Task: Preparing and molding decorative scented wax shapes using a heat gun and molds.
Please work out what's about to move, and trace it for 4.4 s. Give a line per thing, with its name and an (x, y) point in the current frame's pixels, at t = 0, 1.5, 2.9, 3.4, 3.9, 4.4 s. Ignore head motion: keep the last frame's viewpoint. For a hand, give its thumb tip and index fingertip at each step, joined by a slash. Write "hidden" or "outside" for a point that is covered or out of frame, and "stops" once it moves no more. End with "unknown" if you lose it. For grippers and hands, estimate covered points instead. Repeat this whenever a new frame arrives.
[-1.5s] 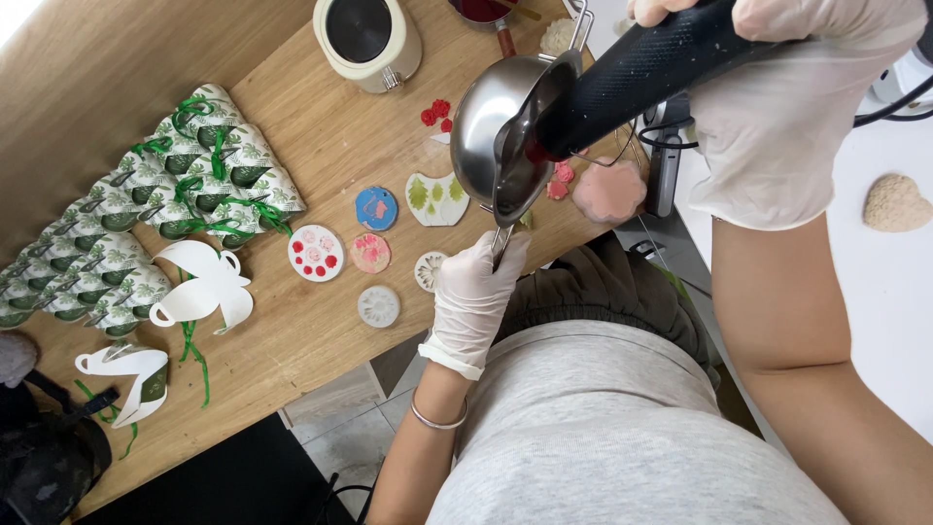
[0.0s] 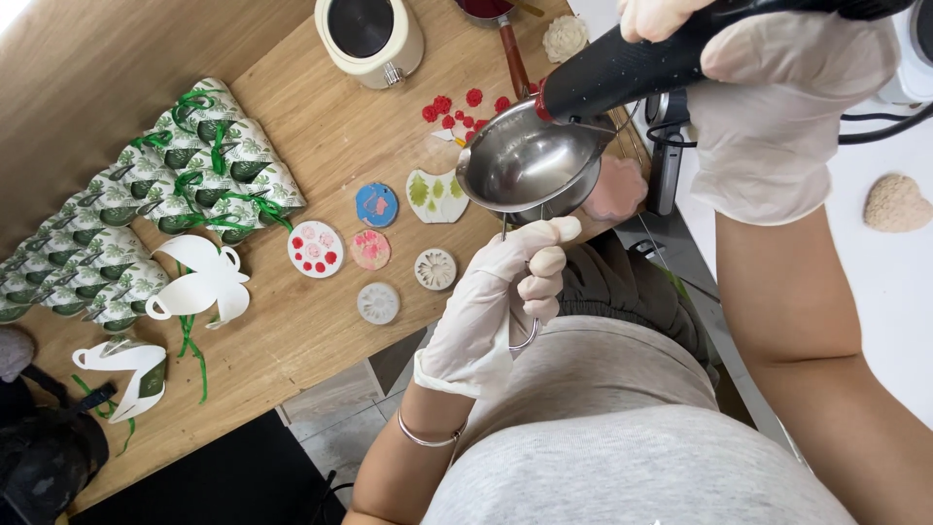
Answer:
stainless steel melting pot: (532, 160) (562, 157) (557, 158) (527, 151) (535, 156) (544, 163)
left hand: (541, 227)/(572, 230) (568, 223)/(603, 216) (566, 224)/(598, 217) (559, 223)/(593, 213) (595, 227)/(607, 240) (605, 232)/(624, 240)
right hand: (723, 86)/(701, 75) (646, 108)/(632, 50) (637, 111)/(627, 53) (635, 101)/(644, 43) (617, 99)/(633, 47) (615, 94)/(624, 46)

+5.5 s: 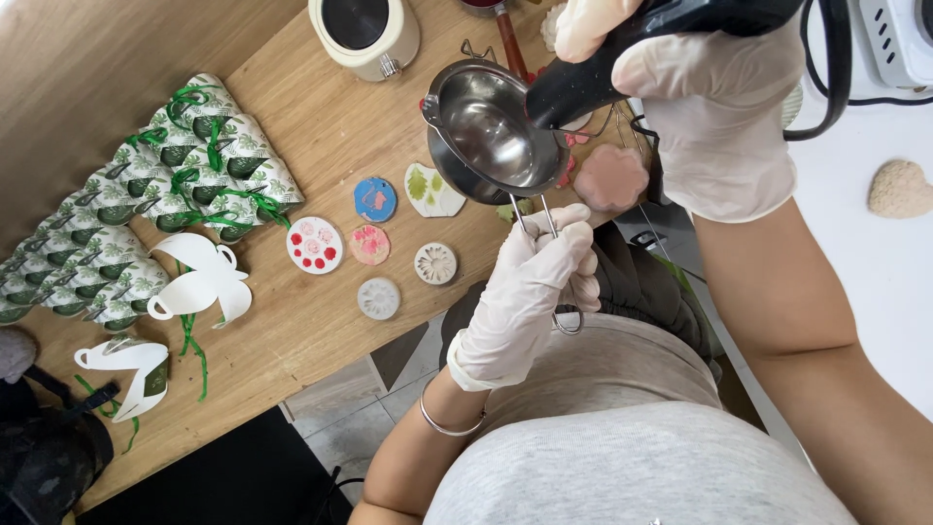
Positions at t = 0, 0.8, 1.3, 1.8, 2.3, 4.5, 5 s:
stainless steel melting pot: (493, 131) (484, 118) (485, 105) (491, 95) (505, 90) (559, 111) (526, 118)
black heat gun with red nozzle: (649, 36) (648, 44) (647, 57) (641, 68) (649, 77) hidden hidden
left hand: (580, 229)/(585, 217) (581, 231)/(574, 216) (572, 227)/(565, 214) (562, 213)/(559, 207) (553, 202)/(551, 211) (564, 211)/(570, 247) (551, 208)/(556, 243)
right hand: (608, 78)/(619, 36) (648, 65)/(649, 49) (659, 67)/(669, 83) (695, 64)/(680, 78) (633, 139)/(687, 96) unknown

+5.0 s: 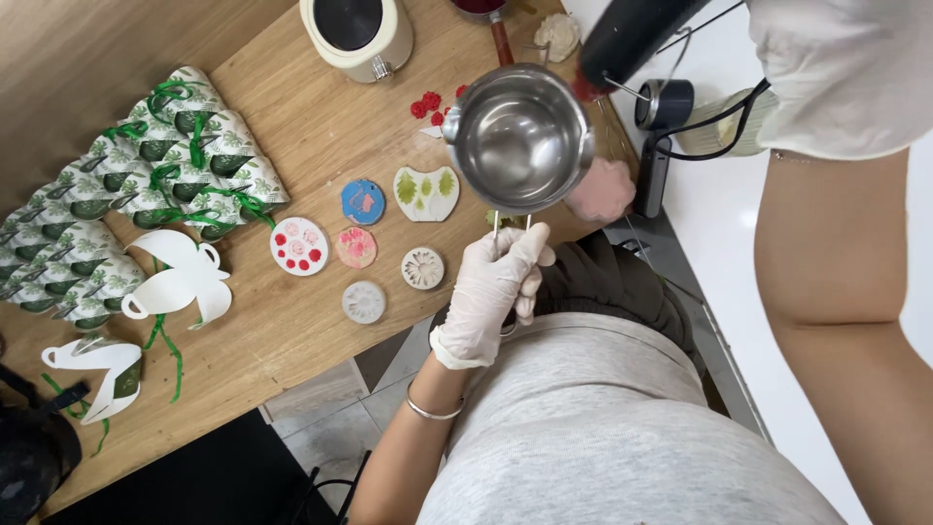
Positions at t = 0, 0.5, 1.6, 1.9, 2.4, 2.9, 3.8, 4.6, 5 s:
stainless steel melting pot: (519, 137) (458, 143) (485, 142) (479, 154) (492, 157) (490, 153) (513, 135) (487, 119) (528, 104)
crumpled white tissue: (641, 34) (641, 34) hidden hidden (643, 6) (582, 63) (484, 205) (507, 116) (546, 160)
left hand: (541, 227)/(546, 261) (498, 222)/(508, 250) (515, 218)/(521, 246) (509, 229)/(515, 258) (510, 230)/(515, 260) (504, 216)/(516, 254) (507, 244)/(504, 290) (503, 227)/(508, 267) (531, 217)/(533, 226)

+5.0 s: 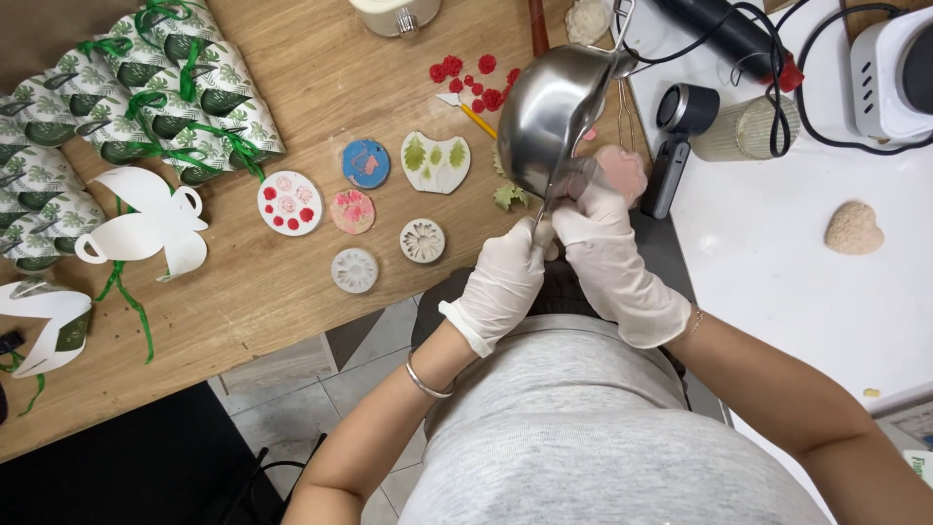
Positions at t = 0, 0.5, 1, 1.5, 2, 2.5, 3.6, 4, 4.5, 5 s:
stainless steel melting pot: (557, 120) (513, 101) (523, 136) (536, 195) (538, 127) (494, 125) (467, 114) (469, 120) (457, 109) (515, 104)
crumpled white tissue: (576, 178) (638, 106) (643, 88) (534, 145) (541, 187) (569, 93) (573, 84) (554, 106) (585, 122) (603, 89)
left hand: (546, 232)/(544, 241) (526, 205)/(530, 216) (506, 219)/(504, 263) (511, 277)/(493, 316) (531, 243)/(529, 281) (531, 232)/(536, 274) (493, 222)/(501, 266) (513, 230)/(524, 274) (508, 216)/(521, 258) (539, 222)/(549, 264)
right hand: (560, 209)/(544, 195) (660, 139)/(627, 93) (640, 89)/(674, 62) (575, 178)/(538, 156) (534, 205)/(532, 191) (557, 90)/(580, 83) (566, 99)/(581, 86) (535, 113)/(546, 89) (580, 116)/(585, 104) (588, 93)/(594, 78)

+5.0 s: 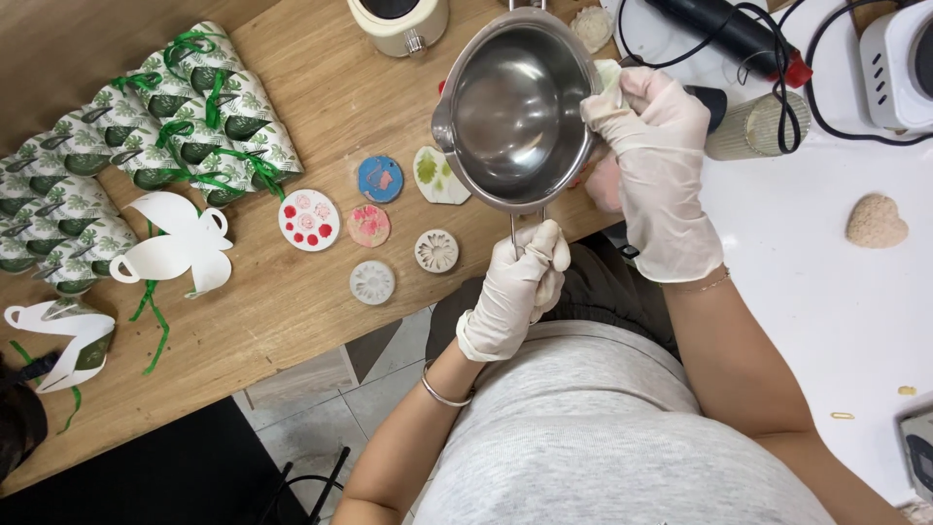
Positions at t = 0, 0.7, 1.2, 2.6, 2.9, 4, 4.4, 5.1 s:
stainless steel melting pot: (518, 109) (529, 111) (506, 118) (549, 136) (565, 165) (548, 158) (546, 145) (597, 176)
crumpled white tissue: (605, 90) (645, 93) (595, 117) (555, 67) (633, 48) (565, 32) (485, 229) (520, 91)
left hand: (547, 223)/(558, 265) (548, 223)/(556, 267) (541, 227)/(551, 268) (540, 239)/(540, 287) (544, 265)/(534, 311) (548, 255)/(540, 299) (541, 256)/(536, 288) (566, 270)/(554, 313)
right hand: (589, 94)/(596, 80) (657, 96)/(650, 73) (584, 109)/(595, 84) (573, 68)/(550, 58) (639, 49)/(629, 29) (566, 71)/(556, 57) (511, 225)/(482, 225) (530, 93)/(530, 92)

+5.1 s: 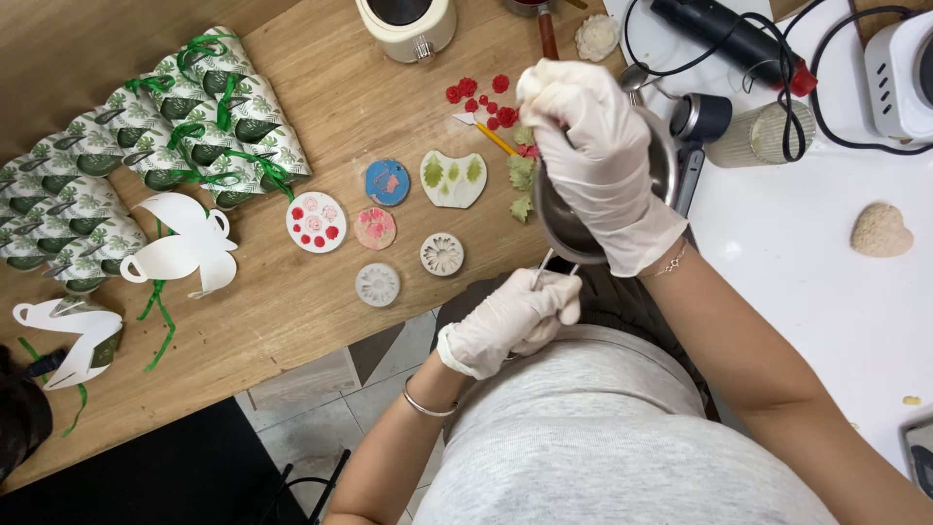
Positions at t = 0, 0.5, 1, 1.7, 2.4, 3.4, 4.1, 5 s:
stainless steel melting pot: (605, 182) (561, 149) (586, 152) (565, 165) (584, 161) (559, 158) (532, 146) (575, 149)
crumpled white tissue: (534, 96) (612, 122) (558, 152) (568, 144) (611, 167) (575, 187) (652, 182) (537, 198)
left hand: (572, 274)/(560, 317) (562, 245)/(561, 291) (572, 260)/(560, 306) (553, 267)/(547, 306) (559, 272)/(573, 274) (529, 263)/(542, 259) (532, 248)/(536, 287) (552, 259)/(539, 274)
right hand: (543, 98)/(543, 97) (609, 122)/(617, 111) (554, 148)/(553, 139) (578, 173)/(568, 163) (603, 166)/(604, 162) (553, 202)/(550, 190) (685, 168)/(657, 159) (543, 206)/(540, 195)

